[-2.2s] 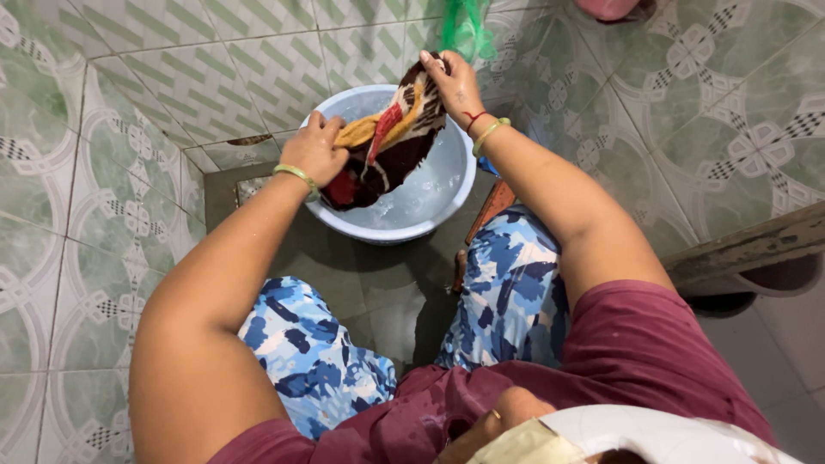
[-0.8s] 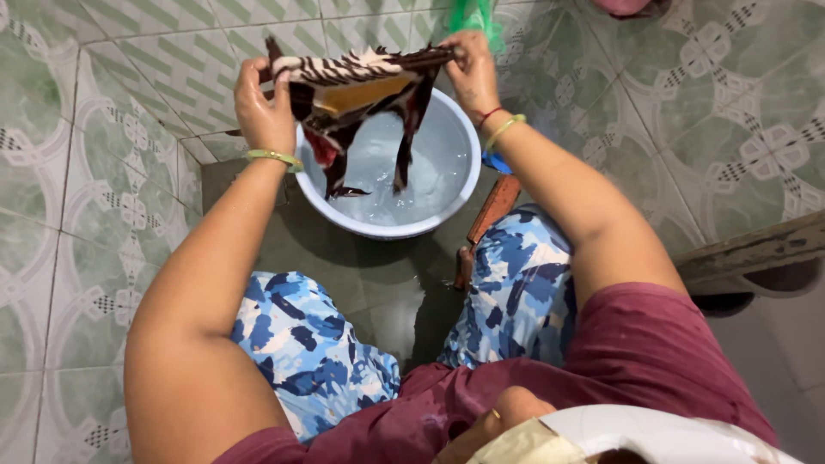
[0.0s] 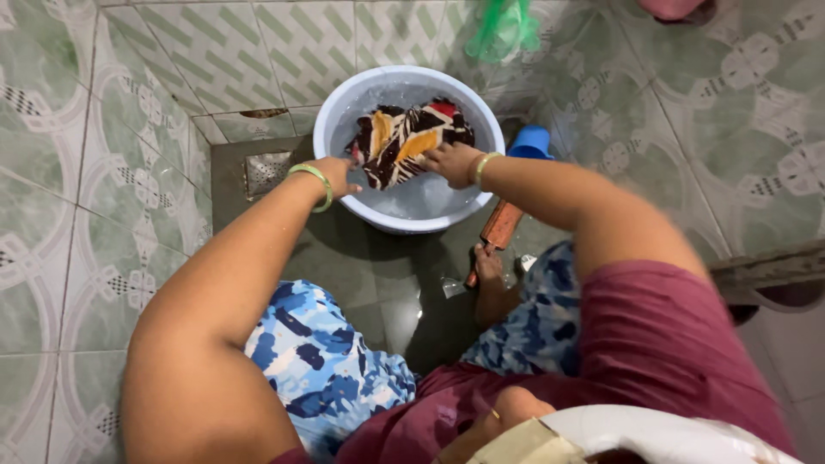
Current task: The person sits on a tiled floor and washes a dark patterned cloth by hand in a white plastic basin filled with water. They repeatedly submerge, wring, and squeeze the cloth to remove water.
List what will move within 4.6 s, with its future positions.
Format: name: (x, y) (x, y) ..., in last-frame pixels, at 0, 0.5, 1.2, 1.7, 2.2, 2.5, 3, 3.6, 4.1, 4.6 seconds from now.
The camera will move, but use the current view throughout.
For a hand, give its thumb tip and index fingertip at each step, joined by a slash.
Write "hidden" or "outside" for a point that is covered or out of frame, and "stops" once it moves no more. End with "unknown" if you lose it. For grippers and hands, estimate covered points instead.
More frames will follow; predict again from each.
dark patterned cloth: (407, 142) (400, 152) (419, 82) (401, 122) (386, 107) (381, 112) (415, 128) (394, 146) (394, 114) (402, 111)
left hand: (358, 192)/(351, 167) (362, 196)/(356, 174) (417, 168)/(394, 139) (398, 112)/(404, 95) (357, 84)/(386, 109) (352, 77)/(352, 78) (422, 132)/(420, 104) (402, 119)/(403, 136) (368, 87)/(374, 107) (369, 118)/(356, 106)
right hand: (453, 180)/(425, 164) (410, 215)/(402, 208) (453, 5)/(440, 5) (408, 165)/(402, 129) (391, 92)/(379, 80) (408, 145)/(386, 100) (402, 86)/(384, 106) (377, 124)/(387, 123) (421, 81)/(408, 92) (415, 71)/(413, 78)

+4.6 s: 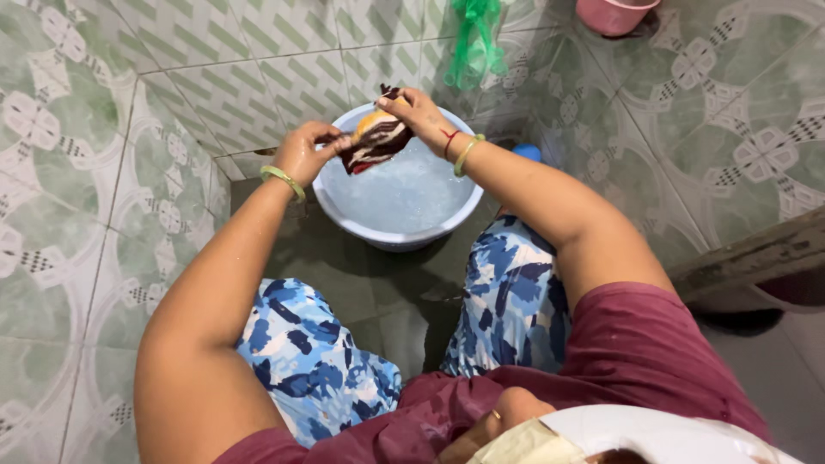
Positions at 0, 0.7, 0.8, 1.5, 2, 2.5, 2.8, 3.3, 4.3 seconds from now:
dark patterned cloth: (376, 137) (372, 140) (372, 148) (403, 167) (394, 167) (374, 146) (378, 135) (394, 164) (394, 189)
left hand: (346, 144)/(336, 135) (329, 157)/(322, 140) (335, 154)/(330, 145) (367, 158)/(360, 132) (351, 145)/(347, 141) (310, 132)/(308, 122) (329, 147)/(328, 134) (375, 209)/(373, 188) (399, 147)/(401, 150)
right hand: (382, 101)/(384, 107) (422, 73)/(422, 81) (424, 72)/(424, 81) (400, 120)/(377, 106) (400, 122)/(377, 105) (427, 84)/(428, 68) (443, 112)/(439, 97) (422, 175)/(416, 158) (408, 204)/(394, 184)

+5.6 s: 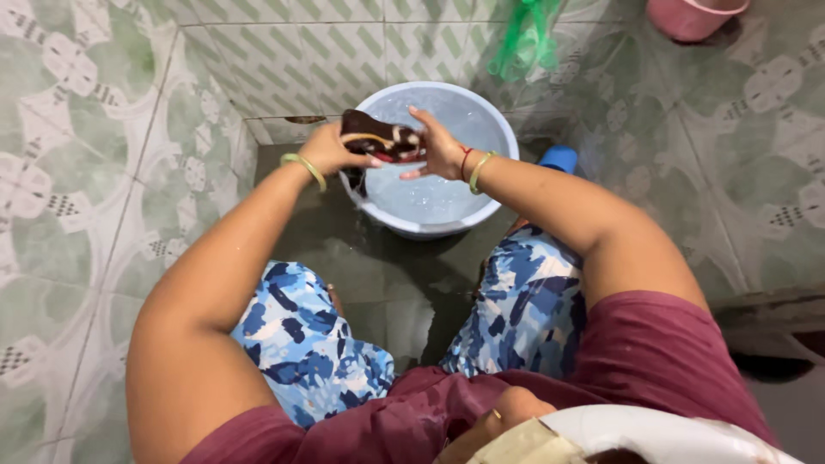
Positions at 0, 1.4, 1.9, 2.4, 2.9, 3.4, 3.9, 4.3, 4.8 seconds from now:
dark patterned cloth: (382, 142) (359, 202) (391, 169) (400, 155) (408, 157) (412, 157) (406, 162) (487, 122) (468, 132)
left hand: (374, 165)/(369, 138) (370, 176)/(372, 191) (351, 140)/(345, 133) (366, 154)/(360, 143) (367, 120)/(365, 116) (369, 123)/(365, 112) (413, 141)/(398, 112) (383, 150)/(381, 144) (428, 177)/(432, 162)
right hand: (414, 109)/(390, 138) (356, 202)/(355, 192) (408, 156)/(401, 137) (440, 140)/(438, 137) (438, 115)/(433, 124) (454, 138)/(445, 130) (426, 124)/(418, 116) (510, 57)/(505, 42) (502, 69)/(494, 53)

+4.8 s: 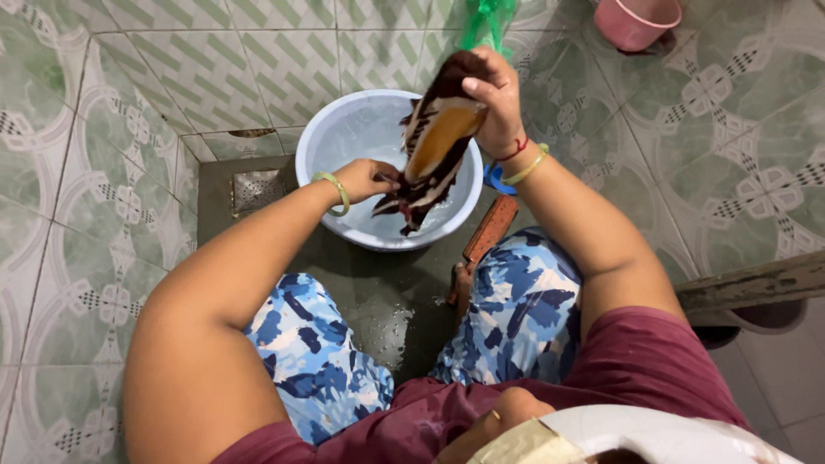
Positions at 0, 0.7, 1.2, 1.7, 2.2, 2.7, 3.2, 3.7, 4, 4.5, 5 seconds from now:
dark patterned cloth: (436, 144) (403, 117) (399, 176) (401, 180) (404, 179) (391, 190) (382, 198) (382, 179) (398, 112) (385, 144) (373, 133)
left hand: (396, 189)/(399, 174) (348, 129)/(328, 94) (356, 215)/(352, 193) (360, 219)/(358, 199) (355, 212)/(351, 191) (347, 204)/(340, 182) (356, 211)/(352, 191) (370, 217)/(359, 175) (384, 177)/(374, 166) (386, 140)/(382, 125) (346, 113)/(369, 125)
right hand: (469, 85)/(460, 69) (487, 90)/(498, 80) (448, 213)/(425, 191) (400, 230)/(386, 221) (419, 136)/(408, 133) unknown

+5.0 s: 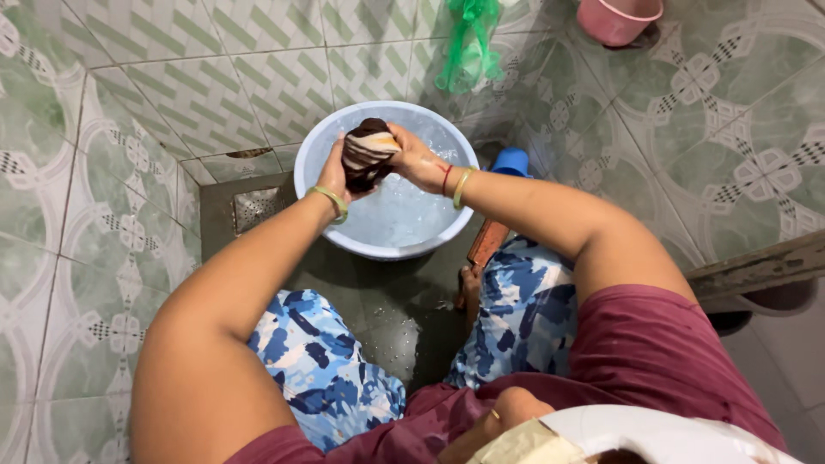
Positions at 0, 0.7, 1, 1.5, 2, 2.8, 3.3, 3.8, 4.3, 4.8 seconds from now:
dark patterned cloth: (367, 153) (386, 157) (372, 169) (372, 205) (348, 179) (357, 200) (351, 202) (346, 167) (373, 103) (378, 174)
left hand: (340, 136)/(364, 146) (389, 156)/(381, 142) (356, 136)/(370, 144) (378, 175)/(375, 187) (324, 154)/(312, 153) (337, 196)/(326, 185) (291, 141)/(276, 140) (244, 143)/(224, 131) (315, 132)/(289, 109) (331, 194)/(325, 183)
right hand: (379, 161)/(366, 130) (386, 137)/(377, 147) (371, 140)/(375, 146) (365, 185)/(372, 176) (365, 182)/(357, 178) (361, 178)/(360, 165) (397, 193)/(392, 181) (420, 111)/(414, 107) (471, 40)/(472, 47) (447, 195)/(434, 182)

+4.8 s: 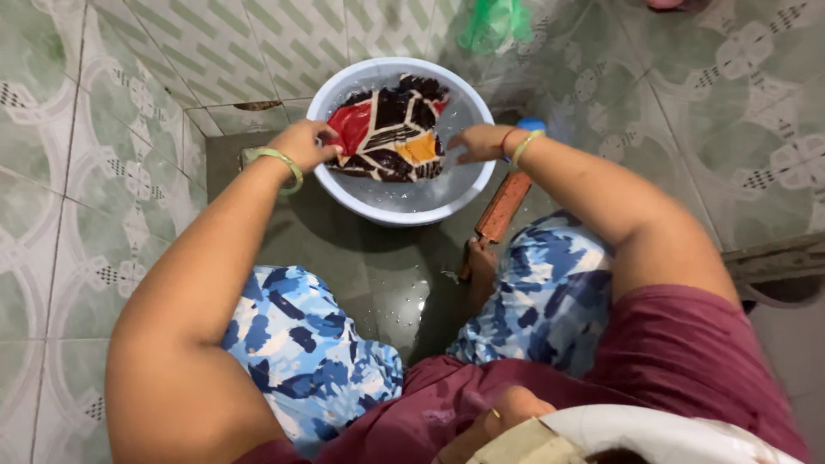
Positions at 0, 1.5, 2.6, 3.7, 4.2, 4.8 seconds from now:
dark patterned cloth: (389, 133) (421, 128) (389, 154) (387, 154) (391, 155) (391, 160)
left hand: (339, 151)/(333, 138) (393, 122)/(395, 117) (377, 103)/(389, 98) stops
right hand: (460, 161)/(448, 146) (446, 45)/(439, 53) (391, 83)/(390, 95) (388, 81)/(386, 93) (392, 87)/(387, 97) (386, 95)/(386, 106)

